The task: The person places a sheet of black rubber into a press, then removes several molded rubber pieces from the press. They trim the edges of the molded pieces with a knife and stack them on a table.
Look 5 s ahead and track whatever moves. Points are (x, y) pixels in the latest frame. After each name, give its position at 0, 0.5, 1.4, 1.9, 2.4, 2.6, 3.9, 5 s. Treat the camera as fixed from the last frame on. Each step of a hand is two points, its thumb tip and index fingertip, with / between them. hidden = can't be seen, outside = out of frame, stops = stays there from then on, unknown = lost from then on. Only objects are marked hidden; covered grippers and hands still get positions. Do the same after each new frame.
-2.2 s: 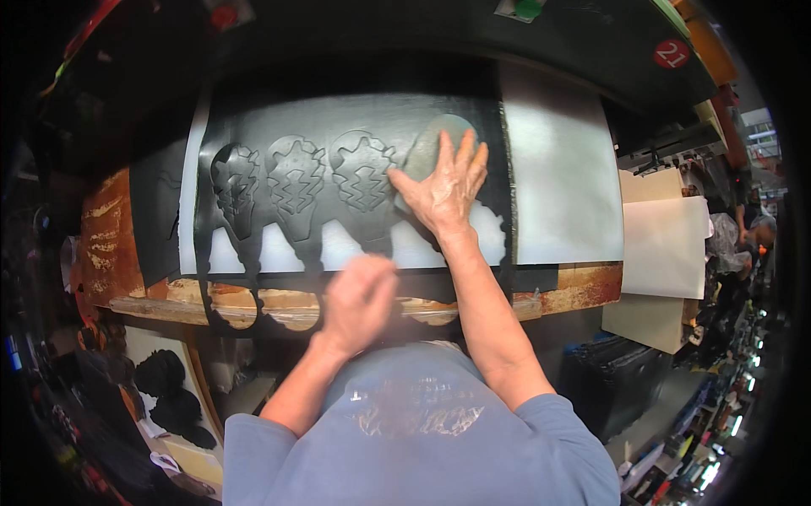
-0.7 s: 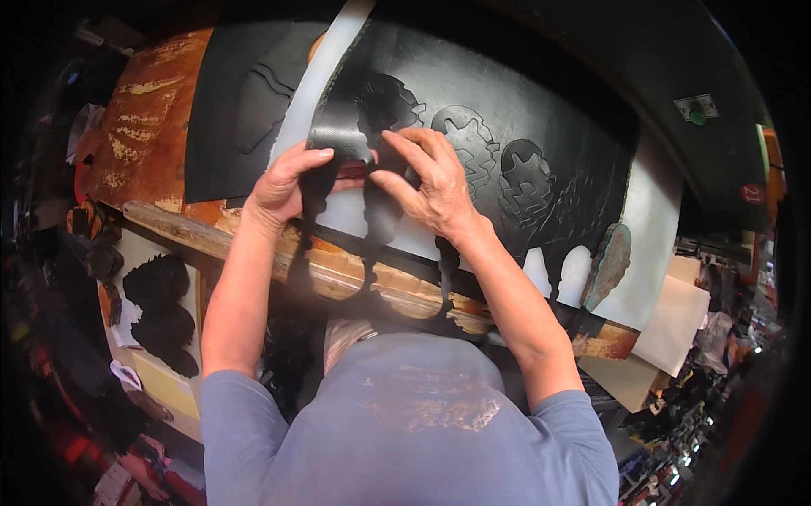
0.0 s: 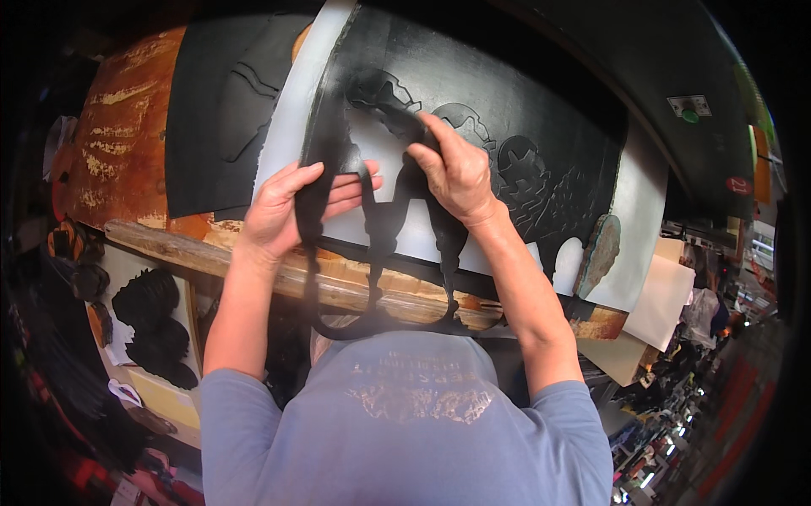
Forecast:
black rubber sheet with cutouts: (456, 164) (450, 157) (479, 158) (486, 167) (487, 168) (489, 168) (484, 179) (552, 154)
bunch of black rubber soles: (390, 108) (514, 106) (460, 135) (579, 136) (518, 177) (519, 176) (570, 191) (667, 210)
left hand: (314, 162)/(352, 155) (391, 182)/(385, 166) (441, 158)/(451, 156) (455, 186)/(446, 170) (502, 202)/(482, 193) (496, 195)/(484, 186) (551, 206)/(542, 208) (565, 203)/(544, 180)
right hand: (411, 147)/(424, 115) (523, 161)/(539, 134) (440, 222)/(469, 166) (591, 168)/(584, 165) (505, 237)/(522, 206) (503, 237)/(523, 204) (550, 227)/(570, 211) (660, 235)/(658, 230)

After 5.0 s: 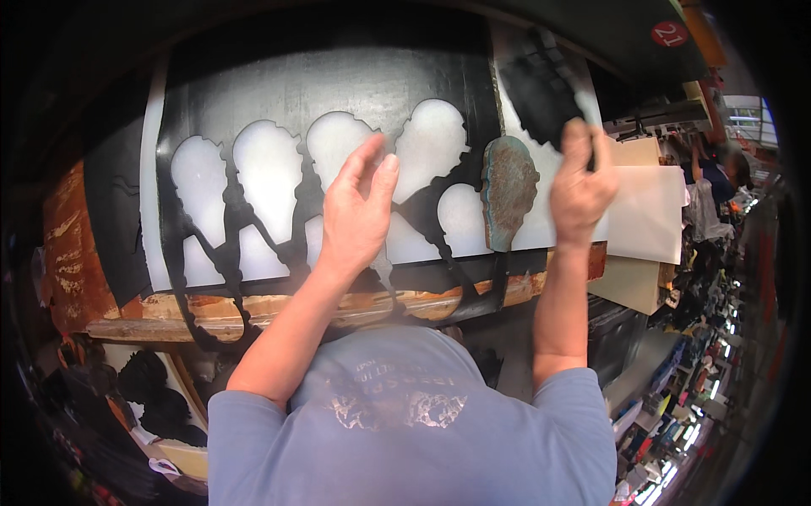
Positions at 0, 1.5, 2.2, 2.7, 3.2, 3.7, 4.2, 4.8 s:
bunch of black rubber soles: (545, 91) (388, 159) (524, 139) (496, 139) (517, 149) (528, 281) (274, 384) (216, 443)
left hand: (391, 156)/(381, 142) (382, 188)/(385, 176) (529, 154)/(516, 148) (506, 154)/(486, 148) (522, 166)/(512, 168) (515, 303)/(514, 290) (258, 399)/(254, 385) (206, 450)/(202, 447)
right hand: (558, 129)/(559, 125) (505, 202)/(514, 175) (649, 146)/(655, 150) (647, 119)/(659, 126) (655, 132)/(658, 126) (542, 283)/(536, 265) (290, 385)/(285, 374) (243, 399)/(244, 388)

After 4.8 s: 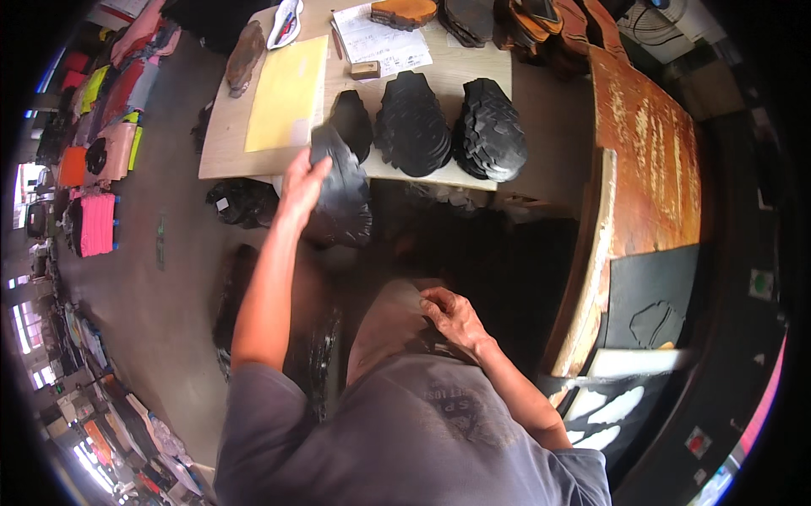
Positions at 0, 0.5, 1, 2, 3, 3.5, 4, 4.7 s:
bunch of black rubber soles: (338, 187) (356, 142) (336, 138) (388, 122) (409, 124) (391, 112) (399, 140) (441, 125)
left hand: (330, 163)/(333, 152) (358, 128)/(337, 114) (337, 124)/(333, 117) (381, 108)/(380, 100) (400, 116)/(388, 96) (366, 111)/(384, 106) (362, 131)/(389, 133) (421, 94)/(451, 80)
right hand: (423, 304)/(425, 293) (427, 247)/(431, 240) (374, 225)/(382, 202) (423, 106)/(447, 94) (402, 139)/(445, 105) (378, 137)/(428, 79) (396, 162)/(437, 129) unknown

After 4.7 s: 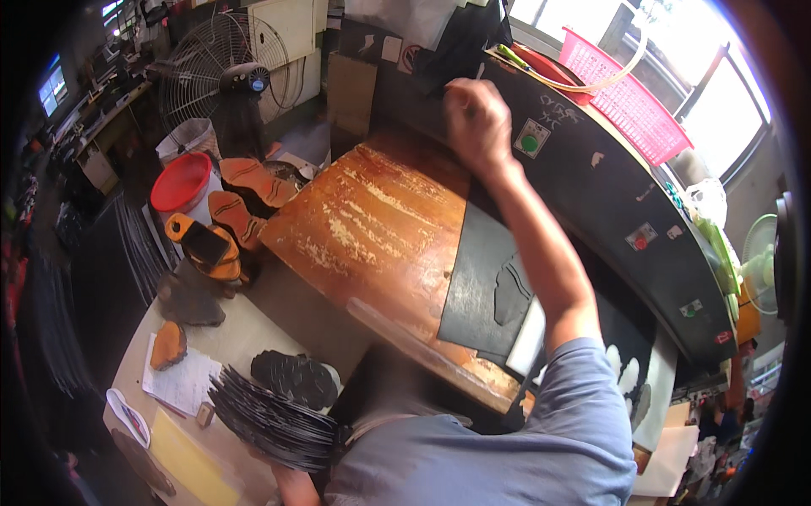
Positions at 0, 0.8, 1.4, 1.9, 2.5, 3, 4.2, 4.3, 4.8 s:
bunch of black rubber soles: (276, 420) (283, 411) outside outside outside outside outside outside outside
green air blow gun: (513, 57) (446, 248) (374, 411) (350, 490) (345, 479) (328, 471) (341, 483) (349, 488) (320, 449)
left hand: (247, 422)/(244, 390) (251, 438)/(263, 391) outside outside outside outside outside outside outside
right hand: (449, 98)/(450, 88) (532, 84)/(529, 66) (372, 416)/(362, 405) (348, 487)/(341, 471) (339, 475)/(333, 460) (338, 472)/(338, 458) (347, 479)/(335, 472) (346, 477)/(335, 470) (332, 448)/(321, 442)

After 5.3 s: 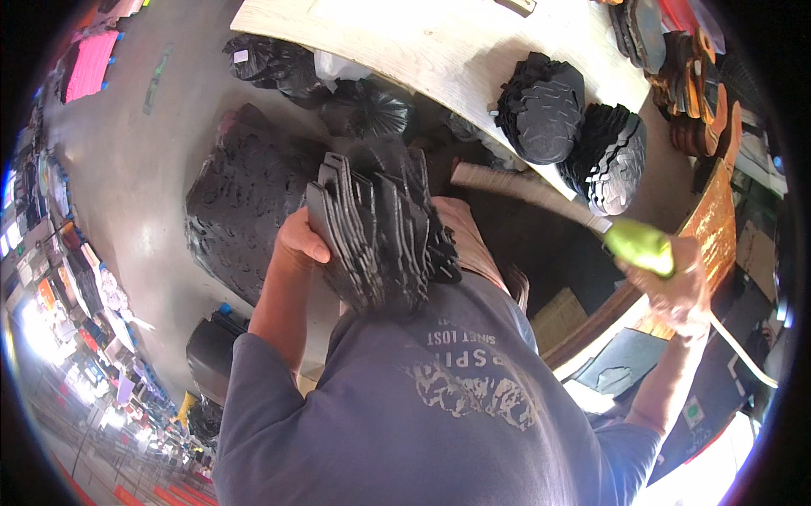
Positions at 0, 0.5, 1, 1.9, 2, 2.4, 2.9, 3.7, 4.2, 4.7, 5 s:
bunch of black rubber soles: (378, 228) (407, 225) (380, 68) (269, 56) (233, 84) (271, 95) (294, 99) (365, 168) (395, 221) (431, 240) (415, 237)
green air blow gun: (637, 245) (623, 274) (603, 261) (577, 270) (548, 275) (550, 271) (585, 249) (606, 245) (650, 204) (659, 214) (631, 223)
left hand: (312, 264)/(359, 200) (379, 249)/(392, 188) (279, 90)/(318, 67) (235, 35)/outside (237, 34)/outside (207, 104)/(250, 33) (246, 123)/(216, 100) (285, 188)/(329, 140) (348, 264)/(367, 195) (392, 304)/(450, 206) (383, 290)/(426, 198)
right hand: (623, 264)/(623, 242) (618, 281)/(625, 272) (585, 269)/(598, 271) (564, 274)/(580, 271) (558, 276)/(572, 272) (562, 273)/(573, 262) (584, 267)/(590, 256) (606, 256)/(602, 236) (640, 235)/(646, 210) (651, 235)/(659, 211) (633, 256)/(640, 228)

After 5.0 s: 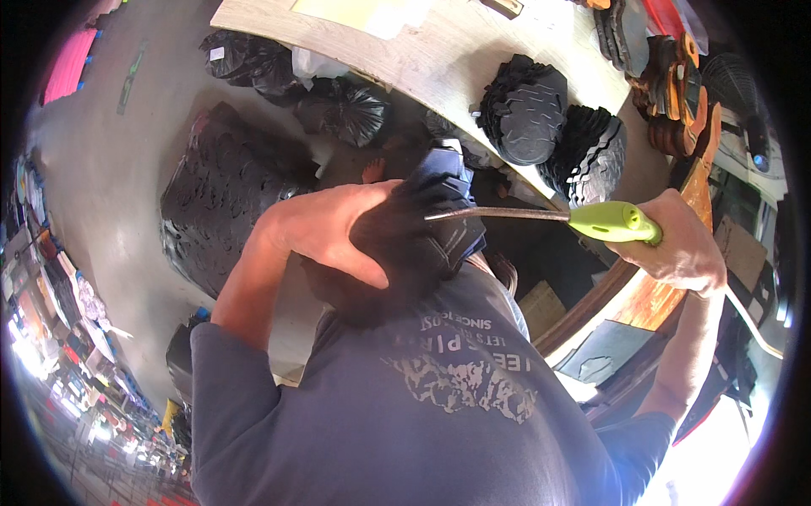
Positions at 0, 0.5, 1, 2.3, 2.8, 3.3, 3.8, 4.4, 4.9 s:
bunch of black rubber soles: (403, 240) (348, 157) (335, 109) (276, 148) (358, 187) (445, 159) (409, 162) (426, 91) (444, 46)
green air blow gun: (611, 221) (608, 233) (574, 254) (569, 272) (572, 257) (612, 238) stops
left hand: (374, 295)/(413, 201) (271, 160)/(314, 131) (252, 125)/(288, 87) (252, 131)/(297, 92) (280, 204)/(341, 158) (384, 198)/(431, 160) (387, 158)/(411, 137) (431, 90)/(428, 63) (464, 33)/(444, 19)
right hand: (616, 255)/(622, 228) (596, 246)/(592, 229) (575, 260)/(576, 247) (537, 291)/(556, 255) (559, 259)/(562, 245) (473, 166)/(518, 122) (409, 180)/(472, 148) (413, 110)/(440, 85) (443, 47)/(461, 60)

